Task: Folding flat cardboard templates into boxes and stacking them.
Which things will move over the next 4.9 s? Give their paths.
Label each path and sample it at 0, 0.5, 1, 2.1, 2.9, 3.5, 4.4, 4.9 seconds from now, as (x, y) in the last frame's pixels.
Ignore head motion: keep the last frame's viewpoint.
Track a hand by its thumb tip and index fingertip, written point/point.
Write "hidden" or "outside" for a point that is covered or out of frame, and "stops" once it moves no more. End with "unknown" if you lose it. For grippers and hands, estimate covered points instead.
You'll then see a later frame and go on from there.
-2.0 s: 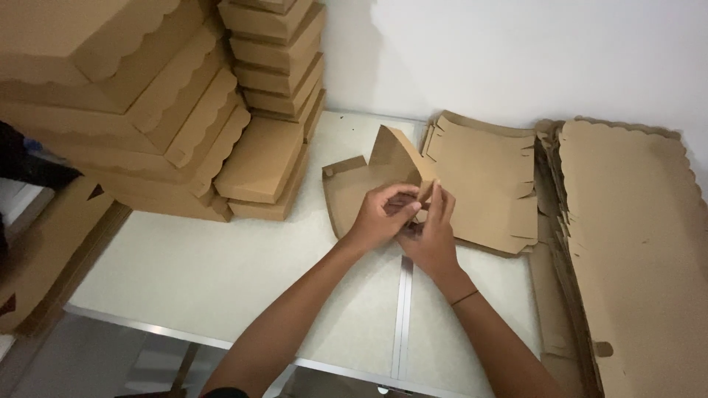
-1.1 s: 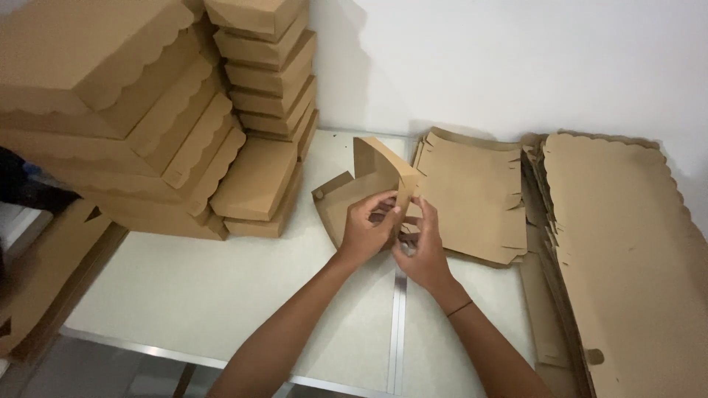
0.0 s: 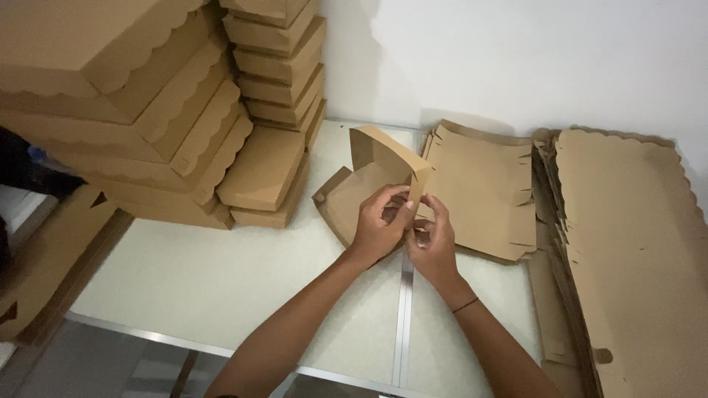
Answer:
small brown cardboard box: (375, 180) (374, 197) (354, 207) (362, 201) (362, 202) (440, 200) (426, 189) (418, 190)
left hand: (411, 202)/(411, 188) (402, 192)/(401, 177) (386, 207)/(387, 203) (396, 220)/(399, 216) (404, 231)/(405, 223) (414, 248)/(417, 253) (375, 215)/(387, 202) (396, 240)/(359, 167)
right hand: (409, 232)/(428, 196) (421, 232)/(421, 204) (405, 235)/(402, 224) (411, 222)/(410, 219) (410, 227)/(414, 225) (496, 200)/(466, 184) (478, 206)/(477, 181) (460, 230)/(469, 186)

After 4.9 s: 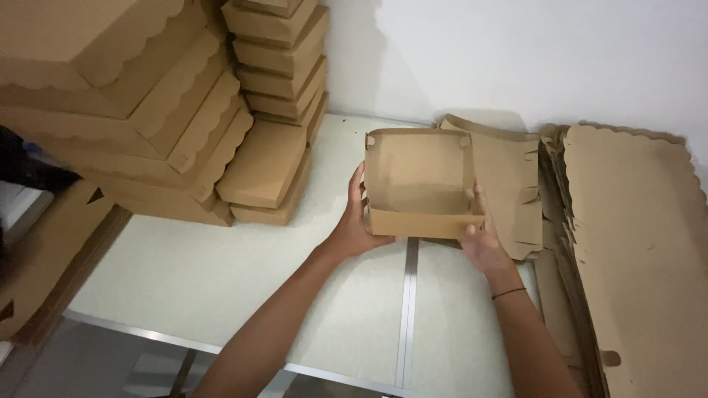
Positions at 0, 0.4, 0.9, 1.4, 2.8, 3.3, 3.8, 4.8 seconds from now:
small brown cardboard box: (423, 186) (420, 188) (422, 191) (421, 192) (404, 196) (402, 196) (403, 192) (411, 204)
left hand: (400, 237)/(363, 163) (400, 237)/(366, 162) (394, 226)/(370, 171) (395, 224)/(358, 163) (371, 202)/(351, 164) (372, 208)/(352, 163) (383, 204)/(353, 159) (365, 190)/(365, 167)
right hand: (465, 227)/(475, 182) (470, 240)/(464, 177) (448, 239)/(456, 188) (440, 223)/(482, 178) (423, 241)/(442, 180) (422, 241)/(432, 190) (435, 216)/(452, 178) (449, 211)/(458, 186)

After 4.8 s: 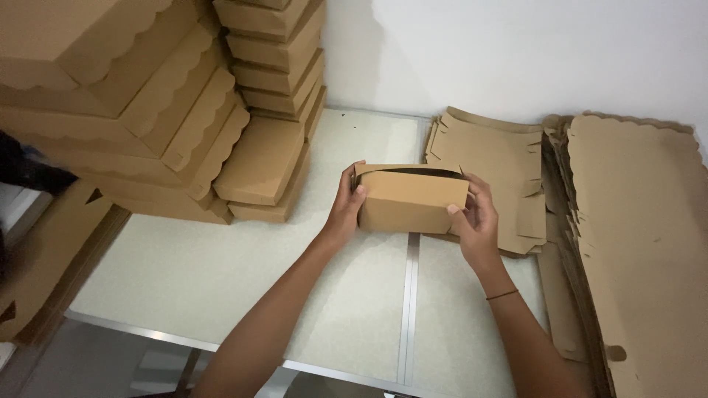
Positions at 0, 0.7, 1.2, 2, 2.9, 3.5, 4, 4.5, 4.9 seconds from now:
small brown cardboard box: (410, 199) (411, 200) (407, 204) (412, 202) (412, 192) (405, 185) (405, 182) (437, 178) (404, 185)
left hand: (363, 186)/(364, 162) (379, 198)/(370, 172) (383, 199)/(369, 171) (381, 205)/(368, 166) (395, 219)/(379, 171) (385, 197)/(353, 156) (366, 189)/(347, 166) (398, 222)/(370, 165) (403, 220)/(405, 206)
right hand: (450, 206)/(458, 180) (450, 201)/(467, 177) (453, 203)/(458, 187) (455, 215)/(474, 197) (450, 200)/(459, 182) (429, 211)/(452, 189) (433, 205)/(446, 186) (453, 200)/(460, 190) (429, 187)/(423, 177)

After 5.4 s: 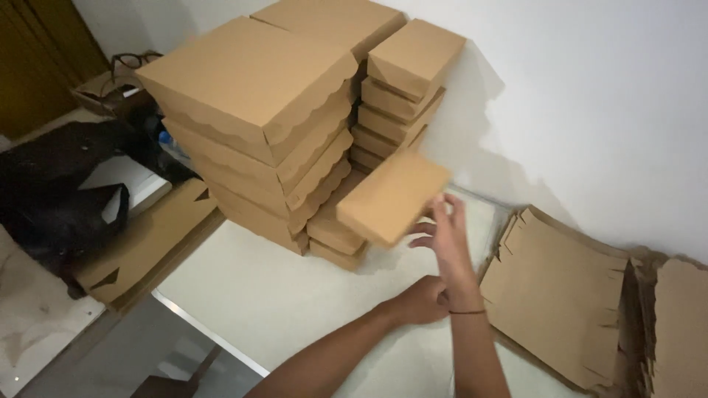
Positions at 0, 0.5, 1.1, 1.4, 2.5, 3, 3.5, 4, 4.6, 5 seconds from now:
small brown cardboard box: (394, 198) (362, 199) (365, 200) (361, 201) (349, 197) stops
left hand: (455, 309)/(458, 303) (462, 305)/(464, 283) (420, 302)/(425, 286) (461, 309)/(465, 293) (462, 302)/(467, 294) (461, 301)/(466, 295) (460, 309)/(466, 300) (454, 302)/(465, 300) (456, 297)/(467, 297) (463, 299)/(467, 294)
right hand: (442, 195)/(441, 194) (393, 215)/(394, 211) (391, 220)/(425, 192) (388, 224)/(425, 194) (352, 241)/(373, 198) (350, 245)/(385, 195) (436, 288)/(445, 261) (447, 286)/(446, 273) (451, 285)/(451, 272) (472, 288)/(480, 267)

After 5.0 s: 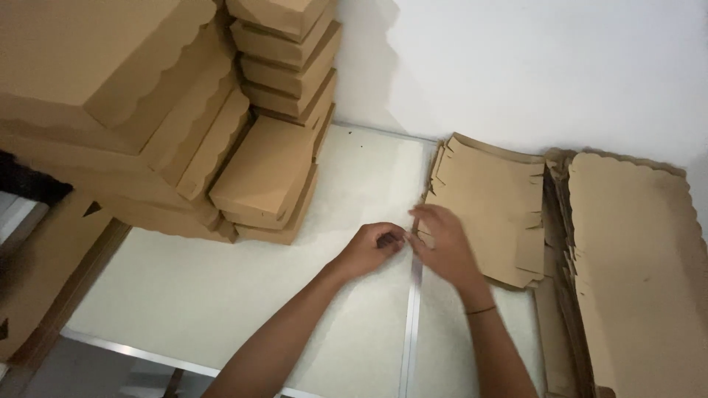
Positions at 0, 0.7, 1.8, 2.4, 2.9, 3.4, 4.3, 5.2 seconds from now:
flat brown cardboard box template: (487, 211) (487, 211) (490, 206) (439, 214) (420, 205) (436, 202) (420, 201) (424, 202)
left hand: (402, 246)/(406, 240) (401, 247)/(406, 241) (403, 246)/(409, 239) (416, 241)/(383, 197) (364, 212)/(353, 194) (383, 220)/(349, 191) (414, 257)/(410, 258) (420, 269)/(420, 266)
right hand: (407, 234)/(410, 212) (454, 258)/(453, 244) (462, 246)/(460, 241) (404, 269)/(407, 227) (475, 233)/(489, 226) (459, 235)/(449, 236) (434, 247)/(429, 249) (437, 243)/(435, 255)

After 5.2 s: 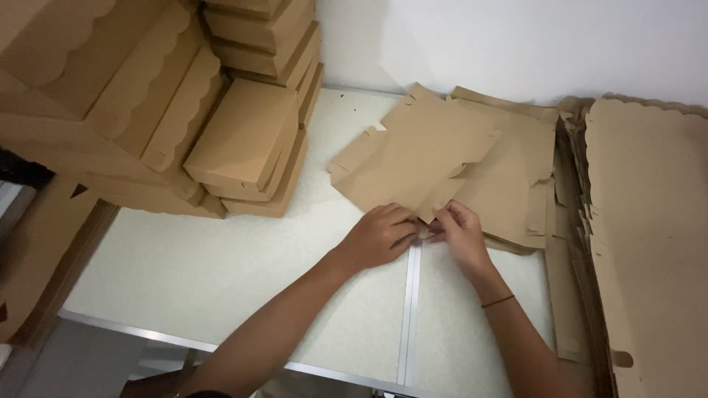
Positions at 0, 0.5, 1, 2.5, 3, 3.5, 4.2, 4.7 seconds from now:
flat brown cardboard box template: (416, 161) (409, 154) (360, 162) (375, 163) (380, 159) (376, 164) (369, 166) (378, 163)
left hand: (416, 235)/(416, 232) (406, 211)/(401, 198) (395, 201)/(397, 197) (392, 205)/(394, 202) (399, 212)/(403, 200) (400, 213)/(400, 201) (400, 218)/(404, 209) (401, 215)/(403, 209)
right hand: (436, 207)/(434, 221) (389, 238)/(409, 223) (396, 242)/(397, 222) (409, 219)/(401, 218) (410, 214)/(407, 215) (409, 220)/(413, 210) (392, 234)/(402, 215) (394, 233)/(403, 216)

